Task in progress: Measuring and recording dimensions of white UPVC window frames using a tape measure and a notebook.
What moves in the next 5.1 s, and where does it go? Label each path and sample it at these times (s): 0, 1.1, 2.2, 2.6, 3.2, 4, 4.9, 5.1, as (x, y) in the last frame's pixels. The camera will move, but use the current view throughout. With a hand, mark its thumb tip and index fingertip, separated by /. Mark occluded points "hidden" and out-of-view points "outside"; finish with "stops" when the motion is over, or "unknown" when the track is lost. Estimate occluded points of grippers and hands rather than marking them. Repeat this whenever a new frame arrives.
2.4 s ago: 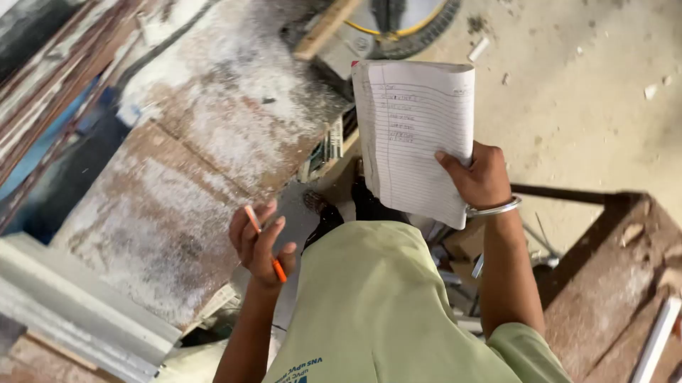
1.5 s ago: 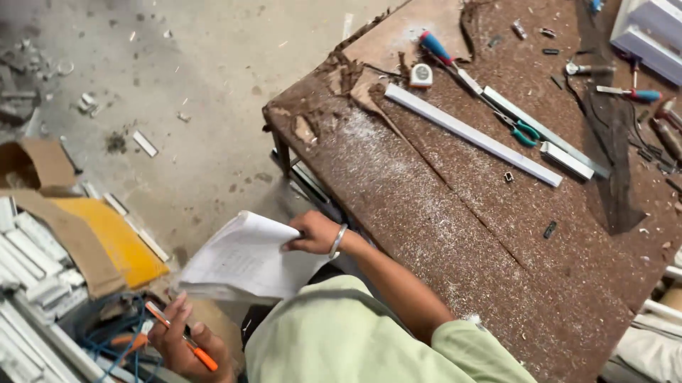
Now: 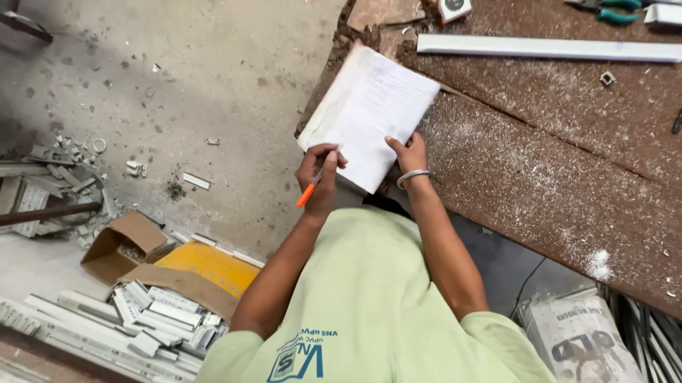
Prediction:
white lined notebook: (368, 115) (403, 66) stops
ballpoint pen: (317, 179) (410, 103) (386, 98) (395, 75) (394, 75) (379, 76) (359, 71) (373, 94)
left hand: (333, 154)/(336, 149) (408, 110)/(405, 116) (406, 114)/(398, 85) (404, 64)/(402, 56) (409, 67)/(405, 68) (395, 69)/(393, 71) (369, 62)/(366, 65) (382, 86)/(384, 89)
right hand: (387, 138)/(398, 131) (505, 190)/(494, 197) (495, 233)/(508, 233) (491, 242)/(500, 242) (509, 250)/(510, 247) (498, 241)/(491, 234) (499, 249)/(484, 234) (495, 249)/(481, 236)

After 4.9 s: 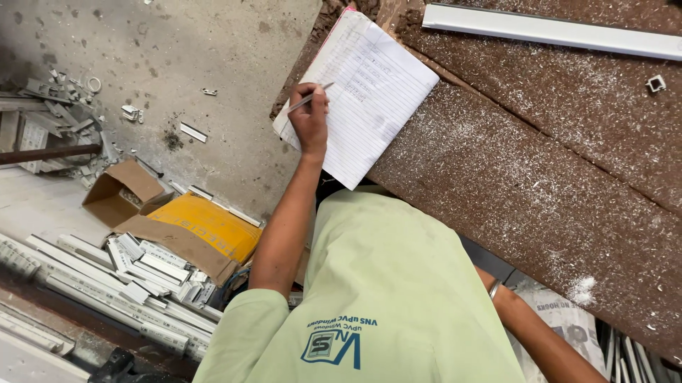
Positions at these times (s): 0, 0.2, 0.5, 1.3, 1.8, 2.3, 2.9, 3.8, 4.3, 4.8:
white lined notebook: (356, 96) (356, 96) (353, 124) (346, 104) (212, 158) (234, 187) (253, 212) (266, 220) stops
ballpoint pen: (309, 98) (322, 126) hidden hidden (211, 169) hidden hidden hidden hidden hidden
orange pen cap: hidden hidden hidden (527, 215) (561, 219) (558, 221) (562, 207) (566, 209) (575, 206) (574, 211)
left hand: (320, 89)/(319, 90) (332, 119)/(337, 119) (353, 210)/(348, 168) (298, 143)/(306, 129) (221, 176)/(213, 171) (264, 246)/(258, 246) (255, 231)/(250, 227) (273, 232)/(266, 234) stops
right hand: (440, 289)/(433, 269) (437, 288)/(429, 269) (435, 278)/(426, 260) (525, 211)/(520, 214) (564, 212)/(559, 220) (561, 206)/(552, 223) (569, 196)/(551, 212) (567, 200)/(561, 210) (575, 201)/(570, 208) (575, 204)/(564, 212)

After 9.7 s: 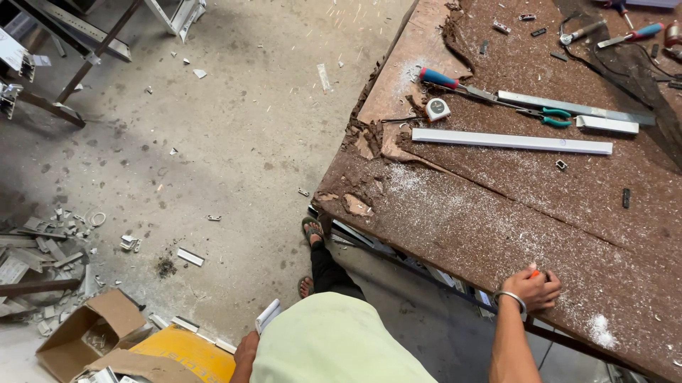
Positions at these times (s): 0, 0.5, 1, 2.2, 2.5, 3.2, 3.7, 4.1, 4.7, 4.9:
left hand: (260, 329)/(258, 335) (262, 330)/(260, 335) (272, 330)/(262, 329) stops

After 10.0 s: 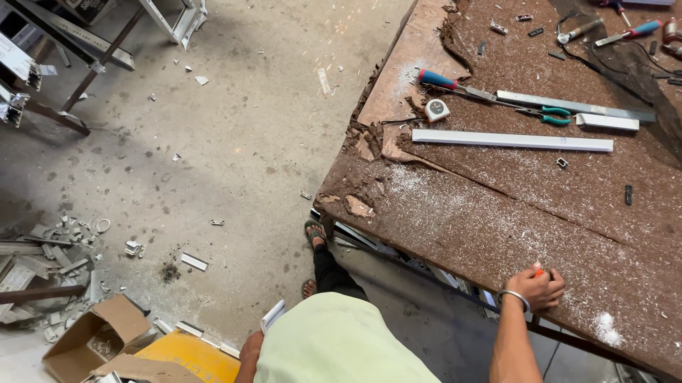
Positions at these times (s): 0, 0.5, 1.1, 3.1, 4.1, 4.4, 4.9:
white lined notebook: (273, 315) (272, 317) (273, 317) (269, 336) (242, 326) (261, 136) (417, 165)
orange pen cap: (539, 272) (541, 277) (540, 272) (564, 270) (551, 290) (549, 298) (535, 296)
left hand: (272, 334)/(266, 334) (265, 332)/(265, 336) (266, 329)/(265, 333) (274, 362)/(270, 364) (241, 320)/(232, 304) (267, 188)/(254, 171) (385, 180)/(381, 182)
right hand: (538, 265)/(534, 273) (540, 269)/(535, 278) (539, 265)/(535, 275) (567, 264)/(563, 277) (553, 284)/(555, 298) (552, 292)/(547, 301) (539, 285)/(532, 292)

